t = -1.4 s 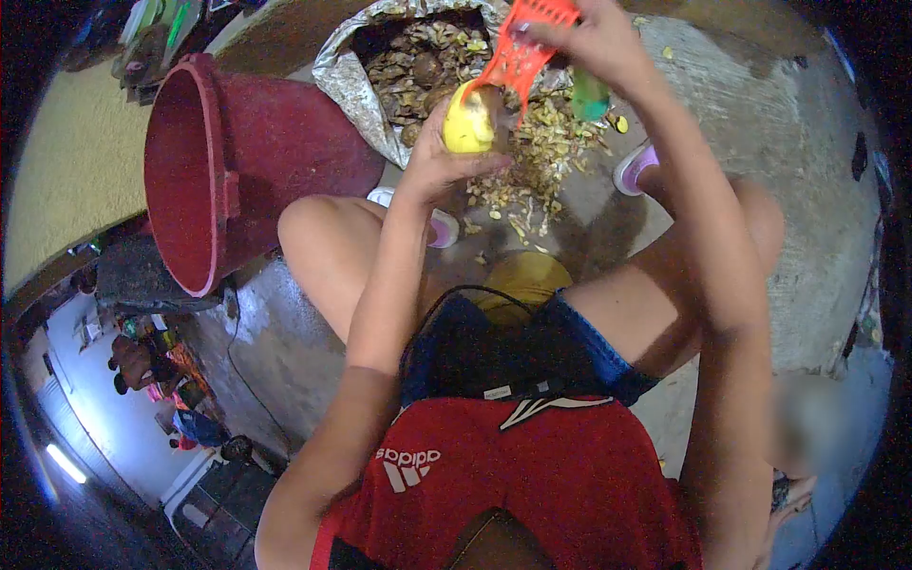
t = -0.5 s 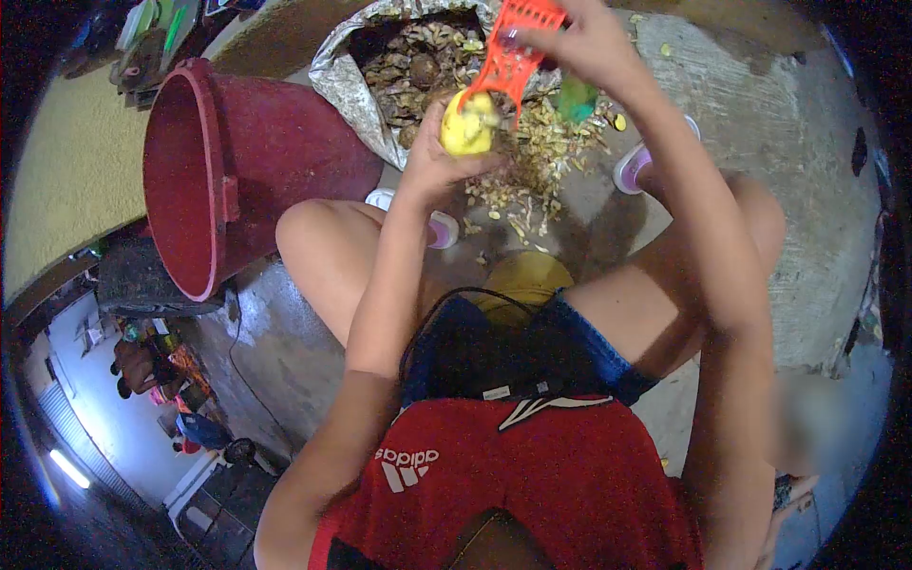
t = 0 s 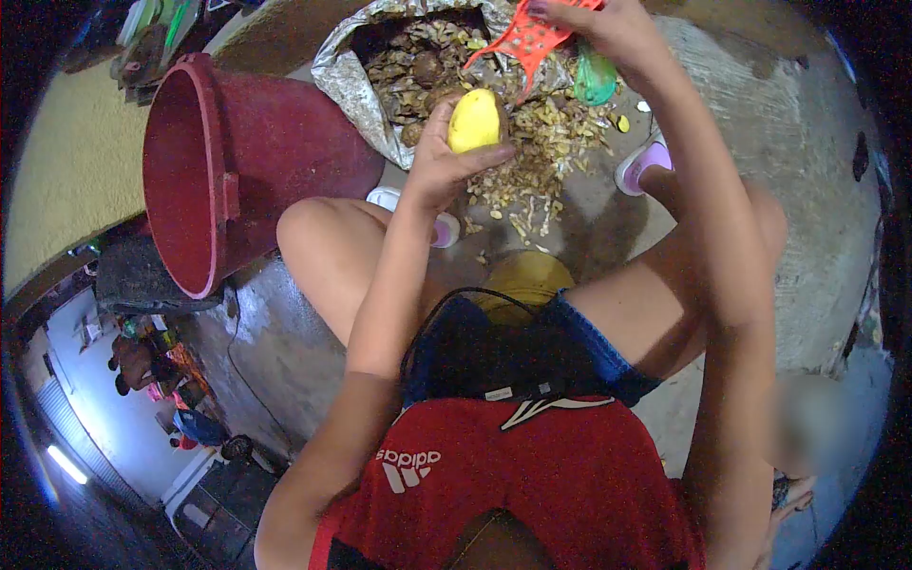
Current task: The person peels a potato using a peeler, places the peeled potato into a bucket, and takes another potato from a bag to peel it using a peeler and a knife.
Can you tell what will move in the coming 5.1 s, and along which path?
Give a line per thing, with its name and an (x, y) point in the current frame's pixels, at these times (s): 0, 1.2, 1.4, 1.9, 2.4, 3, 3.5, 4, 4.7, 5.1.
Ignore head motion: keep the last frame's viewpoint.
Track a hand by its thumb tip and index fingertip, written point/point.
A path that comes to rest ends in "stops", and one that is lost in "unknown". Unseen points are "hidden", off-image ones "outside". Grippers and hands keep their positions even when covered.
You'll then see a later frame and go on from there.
partly peeled yellow potato: (477, 121) (463, 126) (459, 122) (448, 128) (446, 123) (451, 121) (452, 123) (464, 130) (469, 142) (472, 143)
orange plastic peeler: (533, 34) (490, 84) (490, 80) (546, 10) (548, 40) (502, 50) (537, 35) (536, 21) (535, 35) (532, 37)
green-handled knife: (596, 71) (558, 112) (557, 108) (598, 46) (595, 77) (558, 97) (589, 74) (587, 74) (584, 73) (579, 77)
left hand: (510, 155)/(482, 100) (430, 92)/(466, 79) (429, 89)/(465, 81) (415, 98)/(450, 87) (406, 96)/(444, 91) (419, 95)/(453, 88) (418, 95)/(456, 95) (431, 99)/(465, 93) (447, 110)/(490, 98) (449, 110)/(496, 98)
right hand: (543, 7)/(550, 4) (499, 61)/(507, 50) (500, 53)/(506, 40) outside (551, 22)/(561, 15) (513, 29)/(525, 13) (544, 12)/(561, 8) (540, 2)/outside (539, 9)/(550, 3) (535, 15)/(554, 8)

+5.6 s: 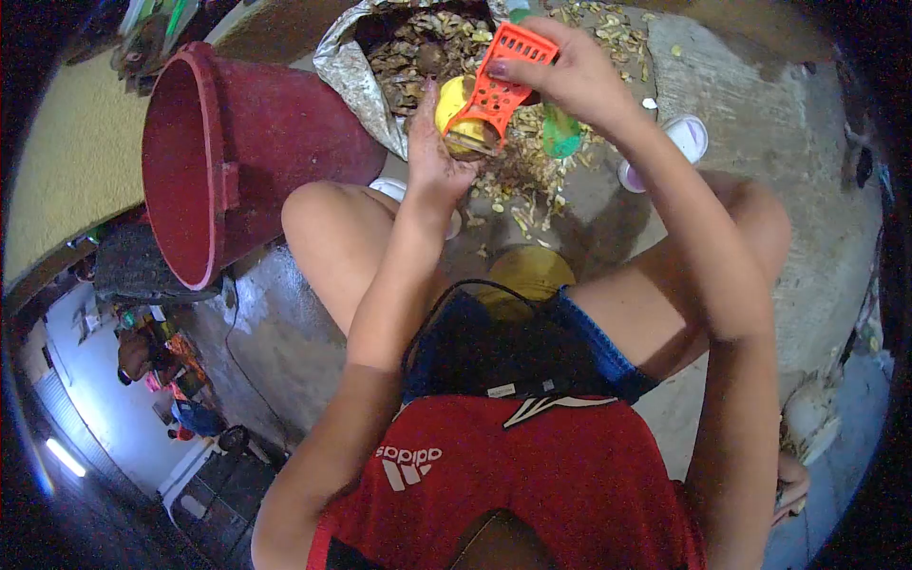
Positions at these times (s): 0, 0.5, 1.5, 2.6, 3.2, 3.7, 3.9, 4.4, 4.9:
orange plastic peeler: (497, 88) (586, 5) (570, 10) (510, 50) (545, 23) (490, 92) (506, 58) (552, 27) (524, 34)
green-handled knife: (560, 125) (627, 34) (614, 43) (573, 91) (598, 65) (551, 123) (568, 96) (606, 67) (577, 77)
right hand: (498, 66)/(504, 50) outside outside (518, 17)/(526, 15) outside (490, 68)/(494, 45) (521, 25)/(529, 14) outside (539, 8)/outside

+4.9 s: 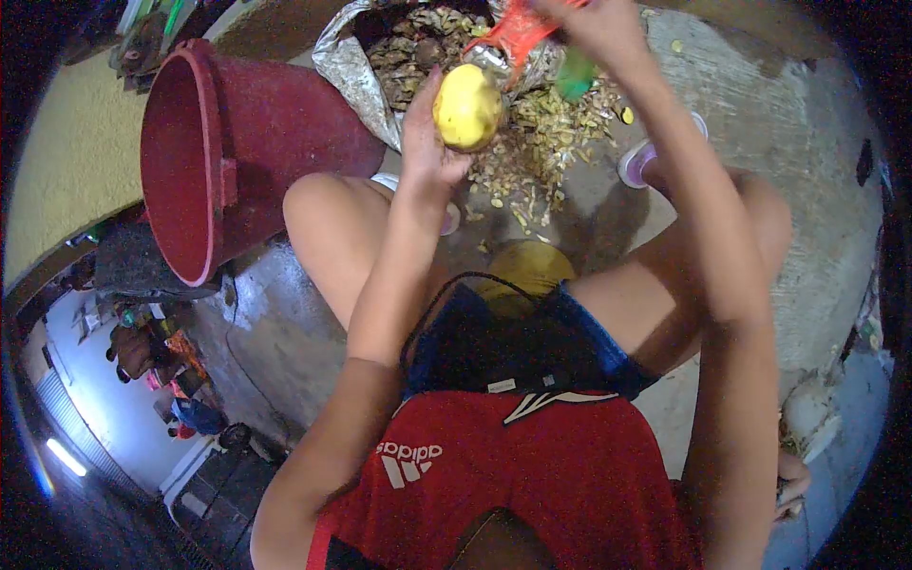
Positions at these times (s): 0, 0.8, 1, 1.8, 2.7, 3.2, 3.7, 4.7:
orange plastic peeler: (523, 27) (504, 76) (494, 86) (514, 63) (547, 30) (576, 8) (538, 12) (540, 6)
green-handled knife: (576, 70) (566, 113) (557, 121) (577, 108) (608, 71) (624, 48) (600, 62) (598, 52)
right hand: (538, 0)/outside (505, 56)/(508, 41) (495, 67)/(498, 49) (521, 42)/(532, 28) outside outside outside outside

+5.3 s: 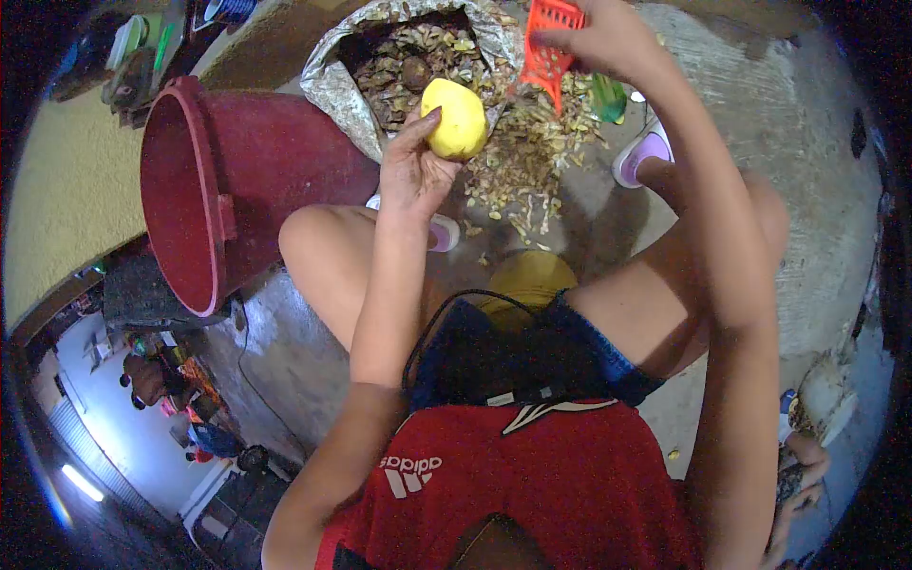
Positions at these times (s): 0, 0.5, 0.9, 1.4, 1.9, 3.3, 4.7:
orange plastic peeler: (546, 57) (517, 69) (506, 41) (522, 31) (510, 46) (483, 65) (522, 18)
green-handled knife: (607, 94) (570, 103) (565, 78) (585, 74) (583, 84) (546, 106) (589, 55)
left hand: (430, 115)/(440, 97) (412, 111)/(429, 101) (429, 115)/(454, 98) (501, 152)/(480, 104) (497, 157)/(473, 100) (497, 141)/(443, 98) (499, 160)/(453, 103)
right hand: (543, 40)/(550, 28) (519, 44)/(526, 41) (524, 15)/(527, 16) outside (526, 10)/(533, 4) (490, 39)/(499, 33) outside

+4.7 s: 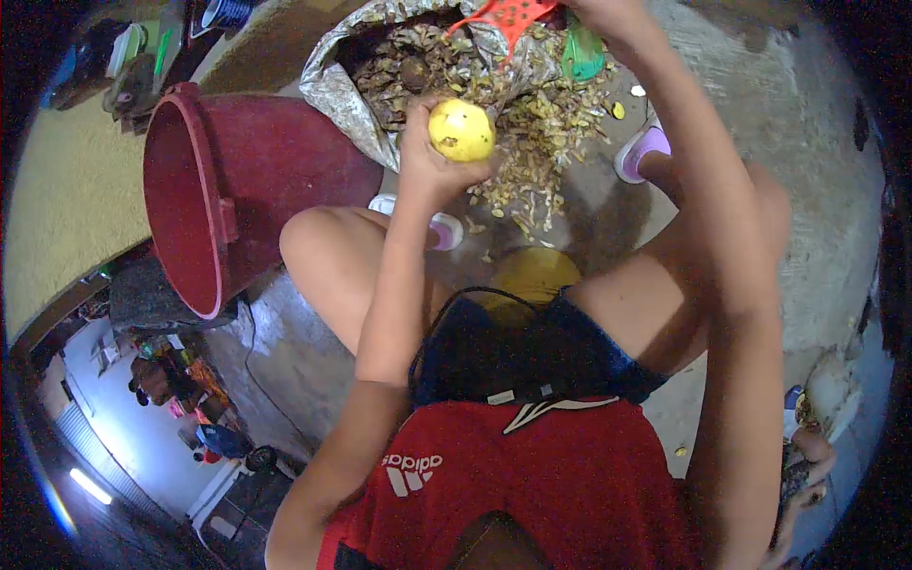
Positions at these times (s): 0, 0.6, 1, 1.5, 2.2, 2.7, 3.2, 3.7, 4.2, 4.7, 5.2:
partly peeled yellow potato: (462, 131) (461, 129) (455, 132) (455, 132) (457, 140) (258, 148) hidden hidden hidden hidden hidden
orange plastic peeler: (513, 14) (512, 25) (511, 14) (494, 73) (491, 43) outside (717, 56) (739, 121) (645, 58) (568, 66) (428, 27)
green-handled knife: (583, 50) (570, 67) (578, 51) (571, 101) (573, 86) (630, 38) (726, 118) (731, 181) (662, 117) (582, 107) (430, 49)
left hand: (496, 158)/(448, 102) (495, 157)/(451, 100) (493, 166)/(451, 105) (487, 168)/(469, 115) (444, 165)/(467, 104) (278, 133)/(245, 129) (175, 241)/(155, 248) (220, 222)/(204, 217) (246, 221)/(248, 196) (300, 181)/(294, 176) (309, 186)/(304, 181)
right hand: outside outside outside (497, 38)/(499, 20) (499, 9)/outside outside (740, 58)/(733, 67) (771, 126)/(737, 115) (671, 45)/(658, 71) (595, 93)/(596, 51) (431, 10)/(456, 5)

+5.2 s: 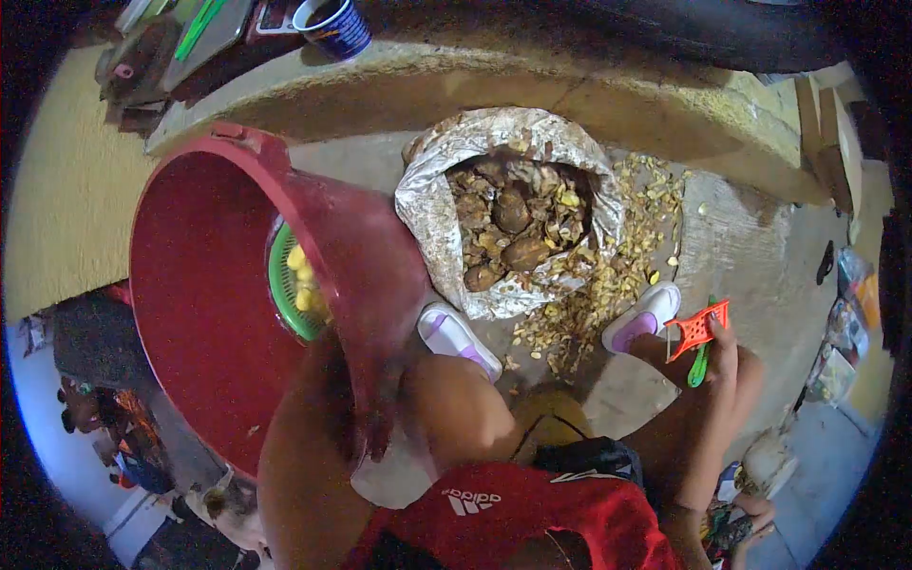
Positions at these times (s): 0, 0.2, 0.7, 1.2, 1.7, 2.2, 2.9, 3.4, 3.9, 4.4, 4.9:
orange plastic peeler: (697, 329) (698, 333) (687, 327) (695, 301) (668, 287) (703, 282) (691, 300) (688, 305) (685, 310) (682, 307) (679, 301)
green-handled knife: (700, 363) (700, 366) (695, 358) (708, 336) (691, 313) (734, 253) (716, 253) (709, 255) (701, 260) (695, 259) (690, 254)
left hand: (339, 287)/(331, 278) (339, 287)/(331, 278) (341, 286)/(335, 277) (297, 230)/(289, 217) (237, 61)/(526, 53) (511, 263)/(499, 245) (492, 292)/(480, 284) (491, 273)/(479, 273) (492, 234)/(488, 213) (488, 215)/(477, 201) (473, 251)/(461, 243)
right hand: (720, 339)/(727, 335) (731, 331)/(716, 352) (705, 312)/(699, 300) (712, 286)/(704, 278) (686, 267)/(676, 265) (716, 269)/(710, 258) (699, 290)/(696, 273) (692, 295)/(697, 283) (688, 298)/(695, 291) (691, 306)/(688, 290) (688, 300)/(683, 283)

